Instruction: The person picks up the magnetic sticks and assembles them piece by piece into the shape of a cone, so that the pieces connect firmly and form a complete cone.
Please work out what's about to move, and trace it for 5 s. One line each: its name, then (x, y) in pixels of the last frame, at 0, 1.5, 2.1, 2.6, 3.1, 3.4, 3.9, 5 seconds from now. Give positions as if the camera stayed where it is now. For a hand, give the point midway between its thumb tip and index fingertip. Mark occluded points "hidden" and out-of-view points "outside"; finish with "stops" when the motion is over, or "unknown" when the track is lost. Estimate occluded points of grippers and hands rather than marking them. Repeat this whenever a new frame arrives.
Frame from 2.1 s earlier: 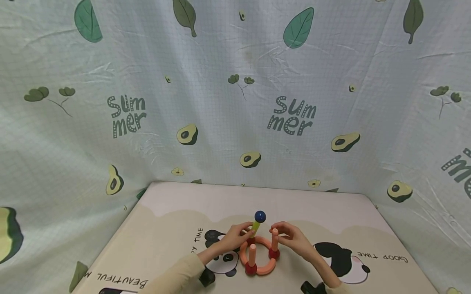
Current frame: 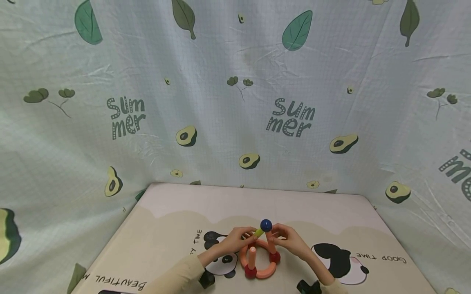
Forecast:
orange magnetic stick: (252, 258) (252, 258) (252, 259) (253, 258) (254, 256) (257, 253) (256, 252) (257, 248)
left hand: (256, 235) (249, 241) (253, 256) (254, 257) (255, 255) (257, 250) (257, 246) (258, 242)

